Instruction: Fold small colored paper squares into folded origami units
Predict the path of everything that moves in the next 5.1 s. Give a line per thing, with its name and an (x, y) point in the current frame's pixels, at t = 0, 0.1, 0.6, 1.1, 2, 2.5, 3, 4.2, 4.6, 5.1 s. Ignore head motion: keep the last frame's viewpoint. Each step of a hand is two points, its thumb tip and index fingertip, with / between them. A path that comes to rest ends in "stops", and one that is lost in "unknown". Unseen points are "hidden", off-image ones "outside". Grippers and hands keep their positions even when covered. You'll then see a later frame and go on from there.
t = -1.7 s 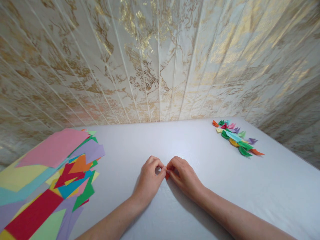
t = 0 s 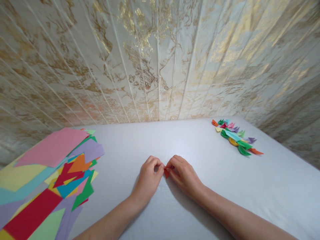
left hand: (161, 165)/(163, 171) (162, 167)/(164, 170) (161, 168)/(164, 171) (161, 166)/(163, 170) (161, 166)/(164, 168) (161, 167)/(162, 169) (162, 170)/(166, 168) (162, 168)/(165, 168) (160, 167)/(163, 167) (154, 169)/(162, 164)
right hand: (171, 170)/(168, 174) (172, 170)/(169, 174) (170, 170)/(168, 175) (170, 170)/(168, 176) (171, 170)/(168, 172) (172, 169)/(170, 174) (171, 168)/(169, 173) (175, 167)/(173, 170) (176, 165)/(172, 164) (173, 168)/(170, 165)

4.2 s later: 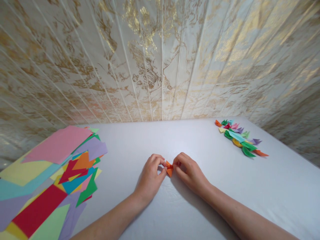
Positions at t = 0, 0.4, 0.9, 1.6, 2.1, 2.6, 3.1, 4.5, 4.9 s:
orange folded origami unit: (169, 169) (169, 167) (168, 169) (170, 171) (171, 167) (234, 135) (263, 145) hidden hidden
left hand: (164, 167)/(167, 168) (162, 166)/(165, 166) (157, 168)/(165, 164) (160, 169)/(165, 168) (158, 168)/(164, 167) (159, 166)/(163, 167) (160, 165)/(163, 167) (152, 166)/(157, 156) (152, 167)/(156, 160)
right hand: (178, 167)/(176, 169) (178, 164)/(175, 164) (175, 168)/(173, 165) (174, 169)/(172, 169) (175, 165)/(175, 168) (242, 134)/(242, 137) (271, 146)/(271, 148) (152, 163)/(150, 165) (151, 165)/(149, 166)

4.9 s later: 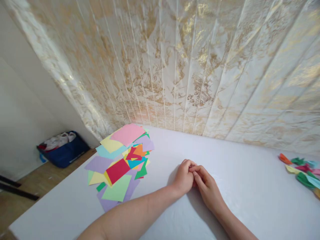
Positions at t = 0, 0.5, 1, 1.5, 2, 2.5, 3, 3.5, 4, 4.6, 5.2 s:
small lavender paper square: (147, 144) (147, 144) (151, 145) (192, 156) (203, 161) (204, 158) (202, 158) (202, 159) (202, 160) (198, 163) (202, 163)
left hand: (191, 174)/(196, 170) (166, 153)/(166, 145) (148, 147)/(149, 143) (192, 155)/(188, 155) (199, 157)/(196, 158) (196, 156)/(195, 157) (198, 161)/(197, 161) (198, 160)/(194, 162) (203, 162)/(200, 163) (201, 159)/(197, 160) (202, 163)/(202, 168)
right hand: (193, 172)/(190, 172) (192, 175)/(187, 175) (192, 176)/(187, 177) (204, 164)/(202, 160) (207, 161)/(208, 167) (211, 159)/(208, 164) (209, 163)/(207, 162) (208, 162)/(210, 166) (209, 163)/(210, 160) (207, 168)/(201, 161) (204, 163)/(205, 170)

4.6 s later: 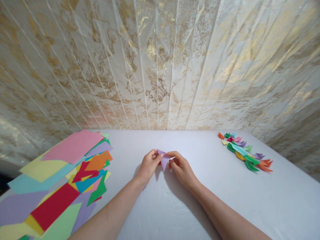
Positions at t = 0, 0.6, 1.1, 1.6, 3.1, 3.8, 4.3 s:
left hand: (165, 155)/(163, 156) (167, 158)/(167, 163) (167, 158)/(167, 163) (168, 157)/(168, 164) (168, 161)/(166, 164) (168, 164)/(167, 166) (167, 164)/(164, 165)
right hand: (171, 162)/(166, 157) (169, 158)/(170, 164) (170, 159)/(171, 163) (169, 159)/(172, 164) (170, 158)/(171, 163) (171, 164)/(171, 164) (177, 160)/(176, 160)

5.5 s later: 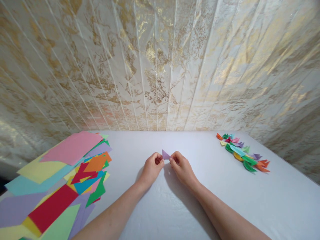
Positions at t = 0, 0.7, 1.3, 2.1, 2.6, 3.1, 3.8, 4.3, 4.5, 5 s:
right hand: (171, 159)/(172, 162) (170, 159)/(171, 162) (169, 157)/(170, 160) (167, 162)/(169, 166) (168, 159)/(169, 163) (172, 162)/(171, 163) (173, 152)/(171, 160) (170, 155)/(169, 161) (170, 156)/(170, 161) (169, 160)/(167, 157)

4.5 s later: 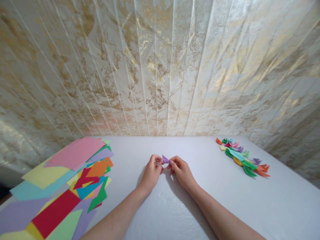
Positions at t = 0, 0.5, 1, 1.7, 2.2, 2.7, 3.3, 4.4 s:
left hand: (163, 162)/(161, 161) (164, 165)/(164, 166) (162, 161)/(158, 162) (163, 160)/(163, 161) (164, 160)/(165, 164) (164, 160)/(165, 168) (167, 165)/(167, 157) (168, 165)/(171, 162)
right hand: (170, 161)/(170, 165) (169, 165)/(167, 162) (170, 161)/(169, 163) (172, 167)/(165, 156) (169, 168)/(165, 166) (168, 163)/(171, 168) stops

